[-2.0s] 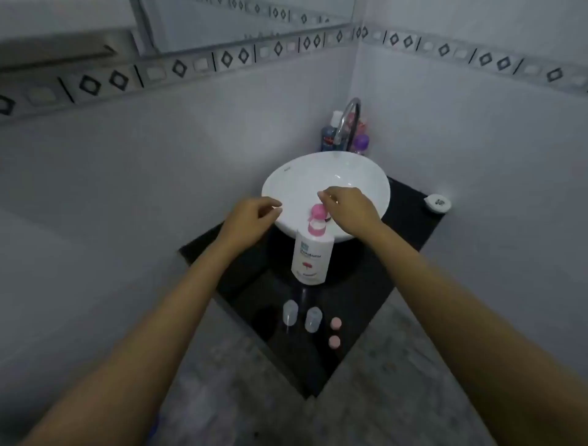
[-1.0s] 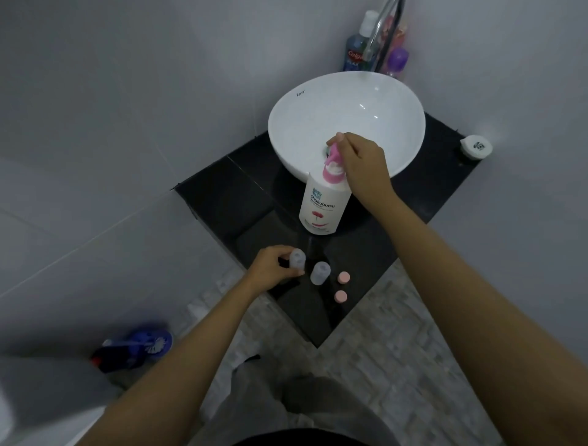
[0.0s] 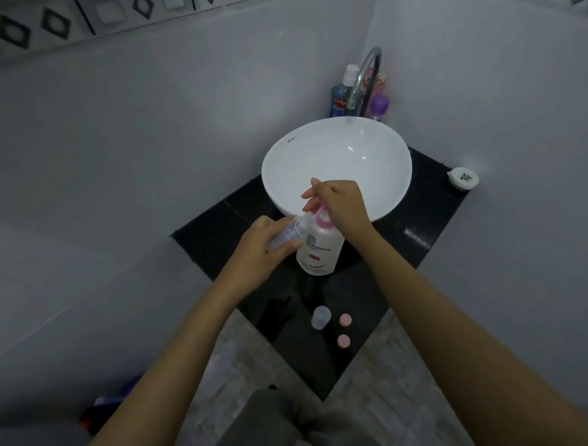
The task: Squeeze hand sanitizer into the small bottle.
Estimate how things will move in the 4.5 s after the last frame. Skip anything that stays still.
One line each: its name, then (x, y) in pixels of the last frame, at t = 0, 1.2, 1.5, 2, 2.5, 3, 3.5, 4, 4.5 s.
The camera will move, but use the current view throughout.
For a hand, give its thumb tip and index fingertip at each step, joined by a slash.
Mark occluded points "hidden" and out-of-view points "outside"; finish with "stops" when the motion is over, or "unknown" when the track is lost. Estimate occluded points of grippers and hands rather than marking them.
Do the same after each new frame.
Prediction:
small clear plastic bottle: (288, 234) (299, 228) (302, 224) (301, 222) stops

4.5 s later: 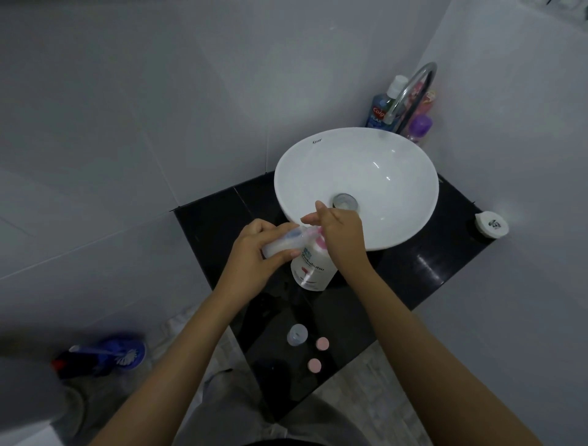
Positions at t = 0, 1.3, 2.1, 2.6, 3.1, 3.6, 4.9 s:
right hand: (319, 201)/(303, 217) (319, 194)/(306, 209) (319, 203)/(303, 219) (322, 201)/(305, 212) (322, 199)/(306, 212) (318, 199)/(304, 211) (317, 200)/(311, 202)

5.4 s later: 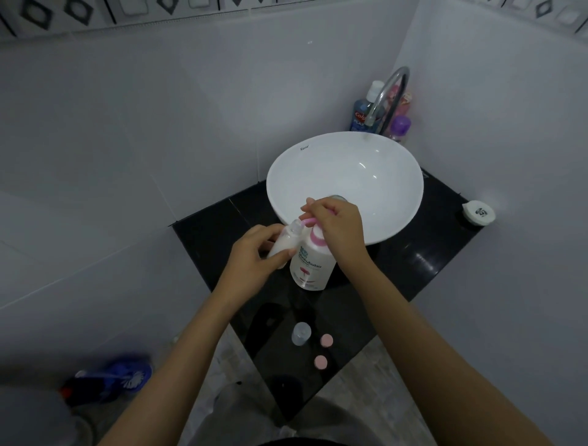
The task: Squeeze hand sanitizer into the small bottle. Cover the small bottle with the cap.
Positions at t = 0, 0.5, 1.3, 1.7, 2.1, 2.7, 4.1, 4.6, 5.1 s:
small clear plastic bottle: (287, 241) (280, 240) (275, 339) (277, 339) (282, 332) (281, 318) (277, 298) stops
small pink cap: (321, 362) (321, 362) (321, 362) (319, 359) (319, 340) (305, 316) (300, 298) stops
left hand: (294, 248)/(294, 225) (283, 250)/(283, 223) (277, 354)/(281, 334) (279, 354)/(283, 335) (284, 347)/(290, 326) (288, 325)/(304, 305) (285, 307)/(302, 289) (289, 310)/(305, 292) (288, 312)/(302, 294)
right hand: (312, 198)/(303, 207) (335, 197)/(328, 205) (324, 338)/(323, 352) (313, 353)/(320, 361) (324, 341)/(322, 337) (312, 321)/(310, 307) (307, 299)/(314, 285) (307, 295)/(312, 289) (310, 297)/(309, 299)

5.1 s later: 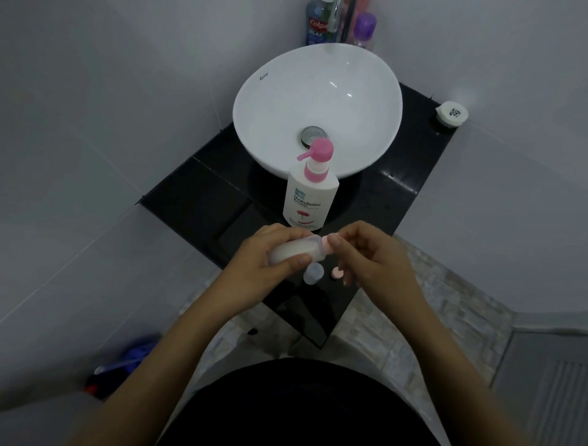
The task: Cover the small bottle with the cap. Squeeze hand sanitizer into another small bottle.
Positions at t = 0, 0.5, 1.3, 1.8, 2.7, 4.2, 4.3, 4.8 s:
small clear plastic bottle: (297, 251) (298, 250) (276, 264) (277, 272) hidden (277, 270) stops
small clear plastic bottle: (313, 273) (313, 273) (313, 273) (313, 273) (317, 268) (275, 174) (274, 174) (272, 180)
small pink cap: (329, 244) (331, 242) (276, 244) (277, 265) hidden (277, 263) stops
left hand: (311, 257)/(318, 235) (311, 255)/(319, 235) (288, 269)/(287, 240) (285, 281)/(285, 261) (322, 273)/(317, 260) (292, 176)/(285, 150) (292, 176)/(283, 150) (289, 181)/(284, 156)
right hand: (332, 237)/(328, 239) (329, 242)/(324, 238) (328, 236)/(320, 229) (349, 248)/(336, 251) (358, 242)/(344, 246) (301, 108)/(295, 141) (301, 117)/(291, 146) (306, 129)/(289, 155)

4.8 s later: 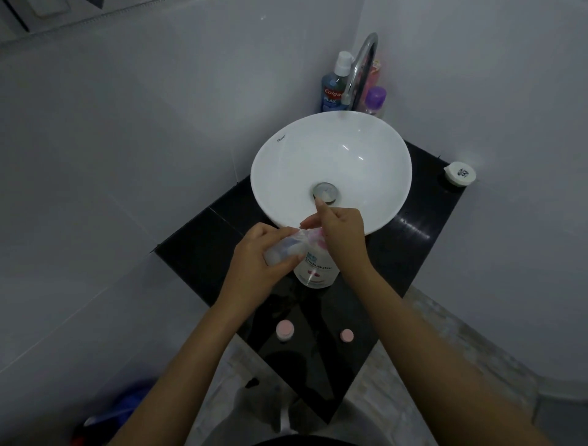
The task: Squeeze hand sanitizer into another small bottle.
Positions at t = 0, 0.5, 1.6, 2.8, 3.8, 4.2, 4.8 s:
right hand: (320, 199)/(303, 223) (323, 187)/(309, 208) (320, 200)/(304, 221) (318, 197)/(305, 212) (321, 203)/(304, 220) (327, 199)/(307, 216) (327, 198)/(307, 214)

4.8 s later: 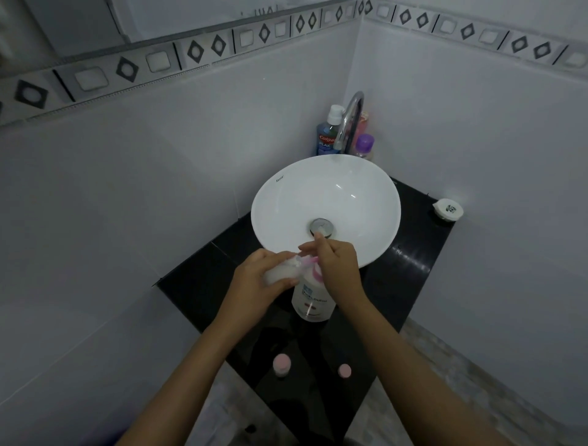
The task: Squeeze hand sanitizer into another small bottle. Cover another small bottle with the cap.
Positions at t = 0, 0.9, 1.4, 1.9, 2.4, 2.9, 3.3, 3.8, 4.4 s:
small clear plastic bottle: (285, 270) (286, 272) (286, 273) (283, 269) (284, 269) (280, 271) (277, 313) (306, 375) (309, 367)
left hand: (298, 278)/(295, 250) (299, 282)/(299, 255) (298, 281)/(297, 255) (292, 278)/(292, 254) (294, 275)/(293, 253) (291, 278)/(289, 253) (287, 323)/(284, 301) (316, 388)/(313, 363) (318, 374)/(324, 352)
right hand: (320, 234)/(302, 248) (314, 237)/(301, 250) (315, 240)/(299, 253) (314, 234)/(303, 243) (314, 233)/(304, 243) (325, 219)/(312, 237) (390, 271)/(369, 283) (335, 374)/(346, 365) (344, 366)/(337, 345)

